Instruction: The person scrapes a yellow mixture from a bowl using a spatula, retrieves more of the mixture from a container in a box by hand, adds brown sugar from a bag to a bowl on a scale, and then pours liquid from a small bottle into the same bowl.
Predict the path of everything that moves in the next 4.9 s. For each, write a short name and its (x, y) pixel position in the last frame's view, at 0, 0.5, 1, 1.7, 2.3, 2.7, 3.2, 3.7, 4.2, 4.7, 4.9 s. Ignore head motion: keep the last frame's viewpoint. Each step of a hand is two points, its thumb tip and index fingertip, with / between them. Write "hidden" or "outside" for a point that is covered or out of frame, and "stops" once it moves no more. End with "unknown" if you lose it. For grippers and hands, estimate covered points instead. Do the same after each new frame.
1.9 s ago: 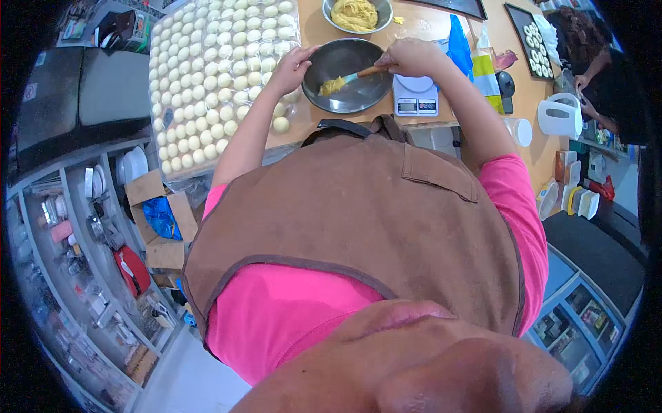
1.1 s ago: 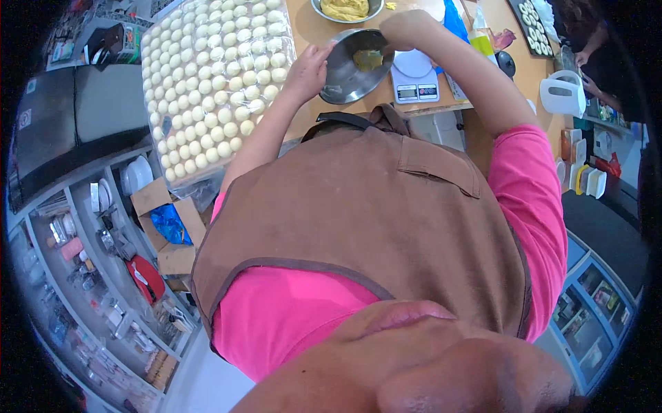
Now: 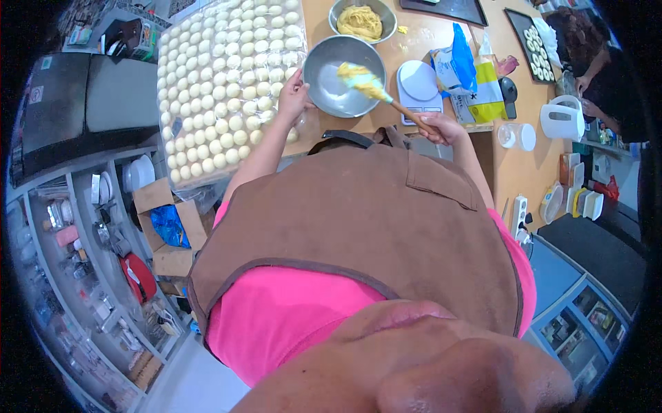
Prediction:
large steel mixing bowl: (344, 76) (361, 90) stops
mint green spatula with wooden handle: (389, 99) (390, 41) (388, 46) (406, 62) (399, 38) (397, 47) (413, 61) (404, 37) (415, 48) (398, 38) (392, 47)
left hand: (309, 82)/(302, 66) (318, 83)/(307, 74) (340, 28)/(341, 33) (336, 26)/(338, 27) (337, 24)/(343, 29) (339, 26)/(341, 26) (337, 27)/(340, 28) (344, 24)/(344, 26) (342, 22)/(344, 20) (340, 24)/(341, 27) (338, 24)/(339, 28)
right hand: (423, 114)/(413, 116) (402, 62)/(401, 66) (404, 64)/(405, 63) (427, 78)/(427, 82) (415, 58)/(417, 50) (412, 65)/(410, 55) (434, 78)/(429, 70) (414, 58)/(415, 46) (427, 69)/(426, 59) (418, 62)/(418, 51) (414, 70)/(409, 57)

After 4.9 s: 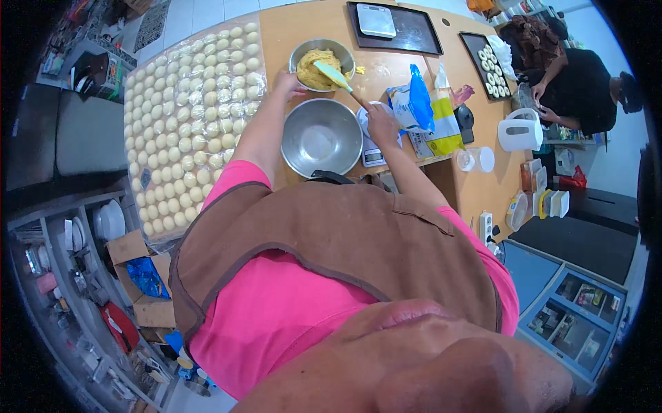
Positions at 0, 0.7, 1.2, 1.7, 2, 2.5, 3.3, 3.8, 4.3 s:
mint green spatula with wooden handle: (351, 91) (378, 101) (363, 101) (382, 86) (373, 85) (369, 97) (357, 81) (353, 90) (370, 103)
right hand: (372, 111)/(367, 99) (397, 126)/(396, 110) (376, 118)/(374, 108) (393, 110)/(393, 98) (387, 103)/(387, 93) (382, 115)/(380, 102) (363, 103)/(369, 98) (372, 108)/(370, 98) (394, 125)/(392, 111)

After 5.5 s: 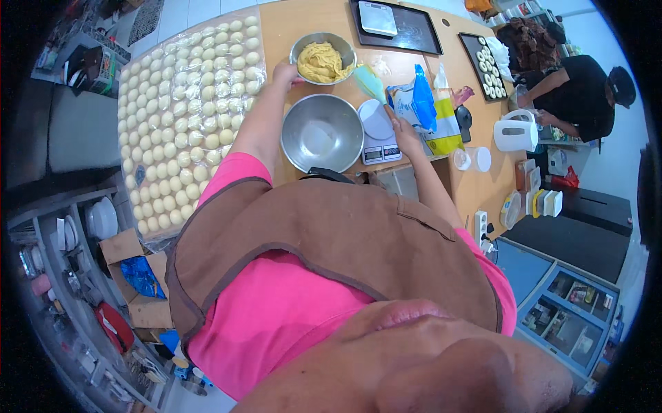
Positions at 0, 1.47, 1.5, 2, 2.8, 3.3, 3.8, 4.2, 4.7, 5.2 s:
mint green spatula with wooden handle: (385, 103) (371, 82) (368, 79) (349, 84) (366, 87) (344, 88) (358, 87) (338, 81) (363, 93) (375, 77)
right hand: (394, 117)/(395, 121) (375, 98)/(383, 96) (373, 95)/(381, 93) (357, 93)/(364, 97) (374, 94)/(370, 111) (354, 93)/(361, 98) (368, 91)/(366, 107) (347, 87)/(355, 89) (371, 101)/(374, 104) (383, 83)/(382, 91)

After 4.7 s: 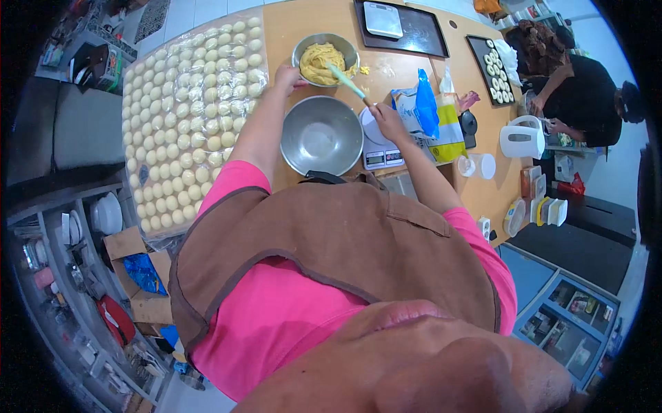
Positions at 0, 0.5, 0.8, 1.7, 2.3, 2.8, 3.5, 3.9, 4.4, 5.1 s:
mint green spatula with wooden handle: (364, 97) (377, 80) (375, 98) (353, 96) (361, 89) (360, 91) (362, 88) (366, 97) (380, 109) (371, 92)
right hand: (372, 105)/(376, 108) (385, 86)/(384, 95) (383, 102)/(384, 107) (362, 106)/(369, 105) (371, 97)/(365, 105) (368, 97)/(365, 110) (370, 98)/(369, 86) (375, 109)/(369, 97) (392, 124)/(388, 111) (375, 106)/(377, 94)

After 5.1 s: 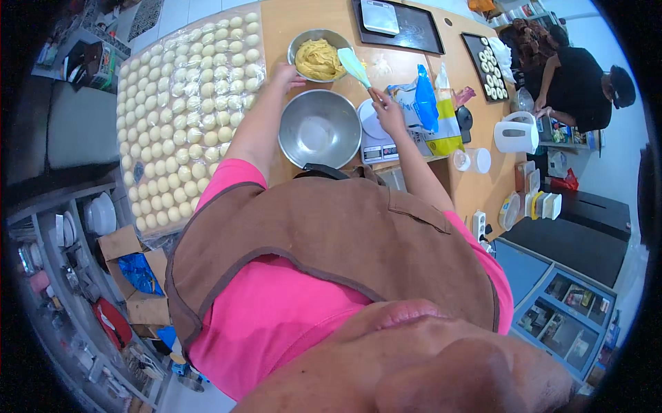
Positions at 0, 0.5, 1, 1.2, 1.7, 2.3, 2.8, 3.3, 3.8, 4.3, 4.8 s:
mint green spatula with wooden handle: (369, 87) (369, 88) (386, 79) (373, 61) (387, 69) (372, 62) (366, 83) (351, 81) (344, 85) (364, 99) (351, 80)
right hand: (373, 101)/(375, 89) (379, 103)/(372, 89) (396, 98)/(391, 81) (388, 73)/(381, 59) (400, 86)/(392, 67) (391, 72)/(377, 60) (383, 99)/(371, 83) (361, 99)/(358, 83) (365, 101)/(350, 86) (385, 113)/(374, 96) (360, 94)/(360, 86)

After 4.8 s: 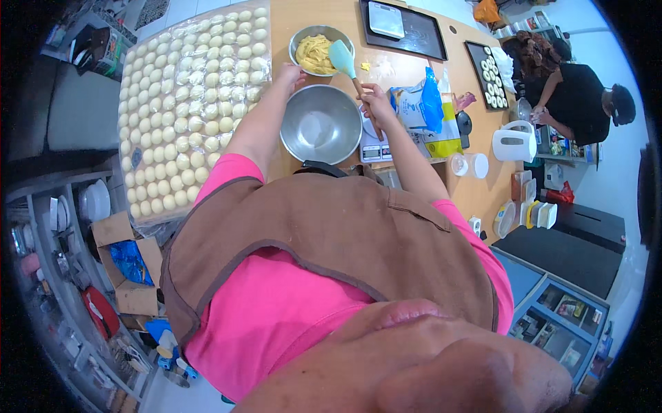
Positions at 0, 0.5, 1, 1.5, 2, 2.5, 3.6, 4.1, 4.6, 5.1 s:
mint green spatula with wooden handle: (354, 78) (367, 92) (347, 75) (364, 98) (392, 131) (377, 100) (364, 131) (376, 138) (379, 136) (372, 130)
white digital kitchen scale: (376, 132) (376, 132) (376, 132) (376, 132) (376, 132) (375, 132) (327, 152) (327, 159) stops
left hand: (303, 64)/(301, 64) (298, 64)/(301, 63) (302, 63)/(303, 62) (300, 62)/(303, 62) (292, 69)/(282, 71) (284, 129)/(279, 132) (278, 136)/(277, 134) (293, 139)/(293, 137) (326, 173)/(323, 153) (337, 178)/(325, 149)
right hand: (362, 93)/(362, 85) (379, 106)/(377, 98) (358, 92)/(357, 79) (377, 114)/(369, 99) (390, 148)/(395, 137) (374, 113)/(381, 108) (352, 142)/(353, 145) (368, 150)/(372, 151) (377, 148)/(387, 134) (375, 142)/(381, 126)

